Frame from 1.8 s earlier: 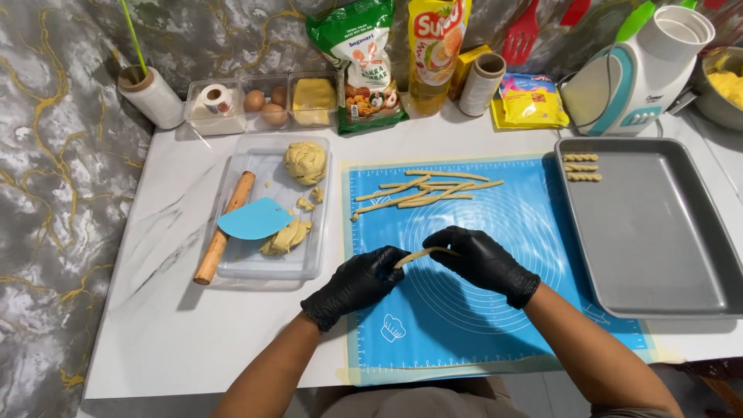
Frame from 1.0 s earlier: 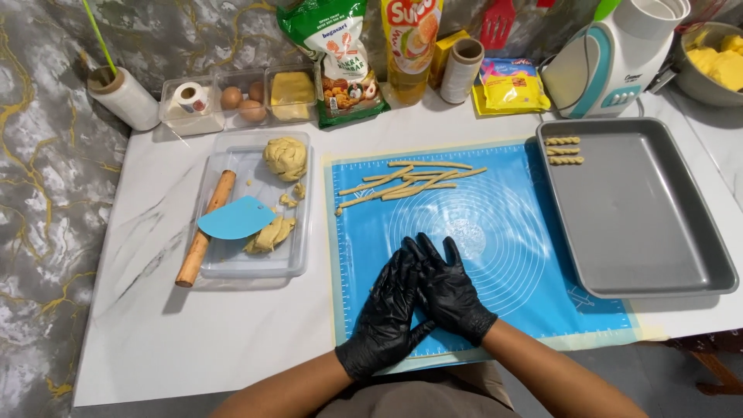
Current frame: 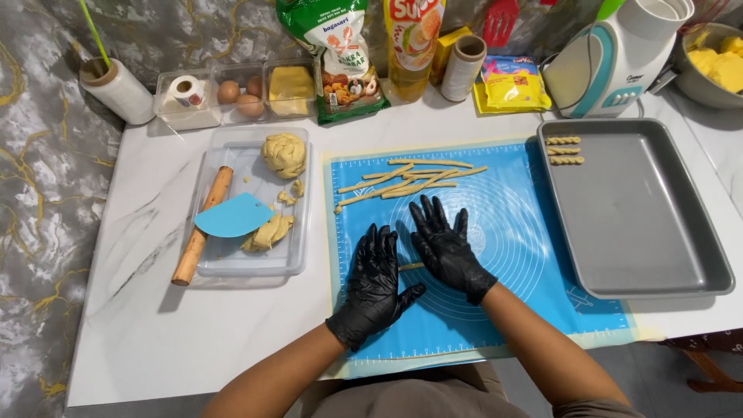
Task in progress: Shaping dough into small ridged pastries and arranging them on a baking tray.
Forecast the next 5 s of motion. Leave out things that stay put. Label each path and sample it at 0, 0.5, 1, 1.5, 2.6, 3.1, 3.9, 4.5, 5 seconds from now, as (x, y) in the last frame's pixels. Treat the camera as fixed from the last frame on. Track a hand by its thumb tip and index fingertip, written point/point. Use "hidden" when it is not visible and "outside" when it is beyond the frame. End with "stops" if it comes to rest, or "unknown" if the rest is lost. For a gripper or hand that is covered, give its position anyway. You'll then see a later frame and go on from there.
dough strip shaped into a twist: (411, 266) (399, 288) (397, 275) (417, 262) hidden (410, 271) (413, 267) (409, 263) (405, 272)
left hand: (425, 286)/(398, 234) (441, 330)/(429, 274) (438, 301)/(425, 246) (432, 290)/(407, 236) (420, 288)/(400, 234) (416, 306)/(397, 250) (423, 330)/(414, 266) (418, 318)/(409, 259) (404, 311)/(386, 256)
right hand: (412, 238)/(407, 207) (418, 277)/(412, 242) (405, 258)/(405, 217) (415, 241)/(416, 205) (406, 255)/(406, 218) (425, 269)/(423, 231) (408, 305)/(406, 260) (405, 305)/(404, 256) (413, 314)/(418, 262)

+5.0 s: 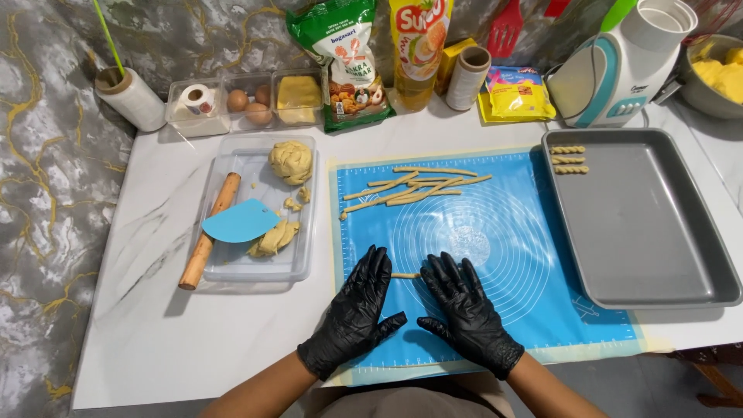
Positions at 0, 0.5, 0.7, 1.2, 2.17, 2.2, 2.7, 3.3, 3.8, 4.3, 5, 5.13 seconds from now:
dough strip shaped into a twist: (409, 276) (412, 276) (412, 272) (416, 277) (418, 281) (418, 281) (420, 283) (422, 281) (423, 282) (429, 277) (434, 266) (434, 266)
left hand: (408, 315)/(391, 260) (414, 327)/(400, 270) (412, 322)/(400, 269) (411, 330)/(397, 273) (405, 339)/(393, 284) (405, 337)/(393, 282) (405, 345)/(393, 290) (404, 347)/(395, 293) (384, 318)/(379, 280) (389, 311)/(393, 295) (429, 384)/(435, 323) (434, 387)/(446, 326)
right hand: (417, 318)/(422, 267) (414, 322)/(416, 269) (414, 314)/(415, 264) (419, 322)/(427, 267) (436, 326)/(436, 276) (437, 323)/(439, 273) (441, 322)/(444, 272) (445, 319)/(445, 271) (464, 304)/(468, 260) (474, 239)/(467, 236) (427, 205)/(424, 173) (409, 206)/(405, 173)

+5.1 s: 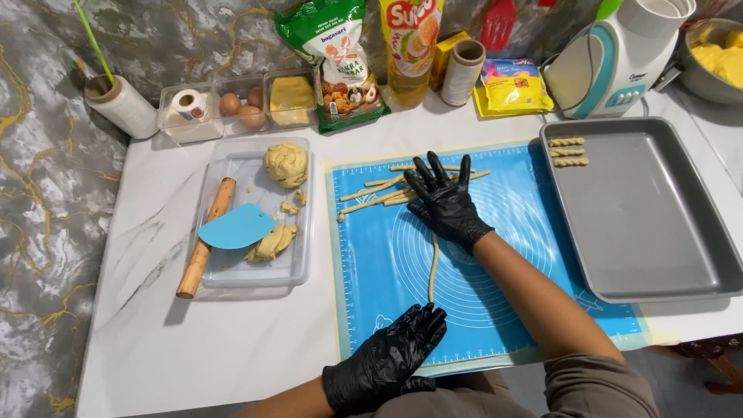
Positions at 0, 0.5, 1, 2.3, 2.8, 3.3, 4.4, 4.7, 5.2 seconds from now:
dough strip shaped into a twist: (434, 266) (429, 269) (430, 275) (428, 271) (429, 270) (426, 267) (393, 223) stops
left hand: (438, 389)/(449, 326) (422, 340)/(431, 294) (433, 239)/(447, 211) (397, 233)/(402, 229) (401, 234)/(403, 240) (418, 259)/(414, 248) (381, 223)/(380, 212) (386, 227)/(385, 216) (384, 229)/(387, 210)
right hand: (408, 205)/(403, 172) (399, 204)/(391, 171) (426, 361)/(398, 326) (502, 336)/(501, 259) (465, 295)/(456, 287) (423, 254)/(427, 236) (412, 226)/(405, 210) (413, 230)/(409, 209) (418, 227)/(411, 216)

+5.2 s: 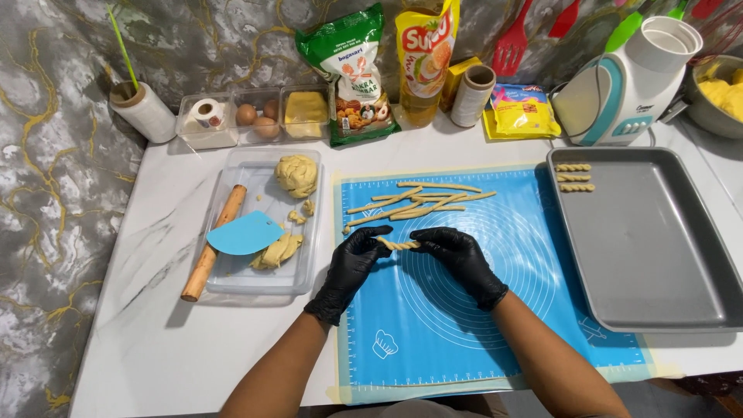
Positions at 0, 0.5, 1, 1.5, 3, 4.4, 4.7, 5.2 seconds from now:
dough strip shaped into a twist: (401, 245) (407, 243) (406, 250) (417, 254) (421, 255) (418, 261) (420, 254) (420, 254)
blue plastic dough scraper: (246, 233) (246, 233) (246, 233) (246, 233) (246, 233) (355, 227) (411, 268) (407, 268)
left hand: (388, 246)/(391, 228) (392, 244)/(392, 230) (392, 254)/(394, 246) (406, 267)/(407, 267) (418, 284)/(416, 279) (335, 227)/(339, 222) (407, 259)/(412, 249) (398, 257)/(406, 253)
right hand: (422, 246)/(415, 235) (417, 247)/(414, 231) (422, 249)/(412, 238) (428, 245)/(412, 238) (439, 242)/(419, 236) (417, 258)/(418, 221) (426, 272)/(420, 254) (428, 276)/(421, 261)

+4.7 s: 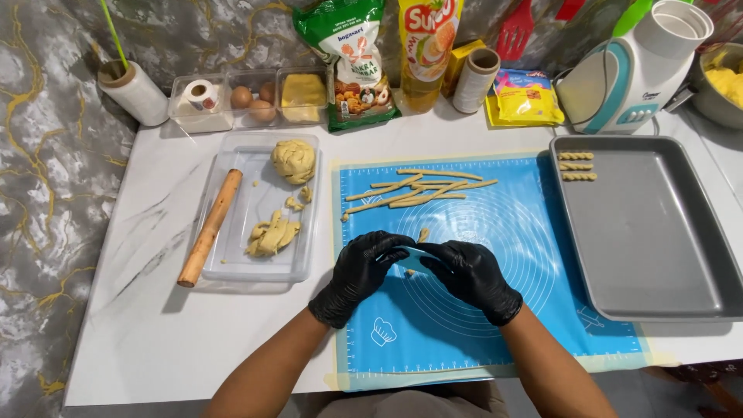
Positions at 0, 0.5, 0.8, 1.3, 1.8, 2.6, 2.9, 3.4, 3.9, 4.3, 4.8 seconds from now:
dough strip shaped into a twist: (420, 242) (420, 242) (420, 242) (420, 242) (418, 251) (595, 176) (584, 172) (581, 186) stops
blue plastic dough scraper: (412, 258) (408, 258) (401, 255) (303, 197) (232, 214) (239, 215) stops
left hand: (408, 249)/(413, 239) (398, 247)/(406, 242) (392, 241)/(402, 237) (266, 191)/(270, 174) (197, 207)/(198, 192) (223, 213)/(210, 198) stops
right hand: (426, 262)/(421, 243) (428, 266)/(422, 251) (420, 265)/(415, 248) (448, 230)/(440, 218) (427, 237)/(420, 224) (609, 162)/(606, 155) (604, 163)/(603, 158) (602, 180)/(600, 174) (580, 189)/(582, 178) (571, 187)/(570, 180) (562, 191)/(560, 180)

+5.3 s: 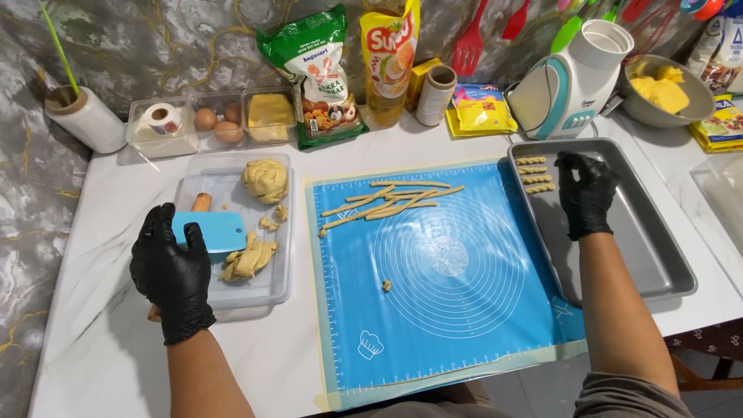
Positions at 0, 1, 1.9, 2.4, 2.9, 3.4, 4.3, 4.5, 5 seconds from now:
blue plastic dough scraper: (210, 231) (225, 217) stops
thin dough strip: (403, 207) (409, 203) (408, 261) (418, 258) (407, 265) hidden hidden (414, 277) (432, 264)
left hand: (188, 224)/(168, 206) (377, 226)/(376, 215) (385, 262)/(375, 266) (404, 284)/(397, 280) (259, 251)/(265, 243) (422, 274)/(408, 229) (424, 308)/(399, 252) (426, 310)/(403, 253) (444, 295)/(424, 242)
right hand: (562, 158)/(555, 155) (434, 191)/(437, 188) (442, 248)/(439, 243) (451, 238)/(444, 238) (447, 249)/(445, 242) (410, 251)/(401, 228) (399, 275)/(387, 243) (431, 258)/(416, 224) (443, 235)/(433, 208)

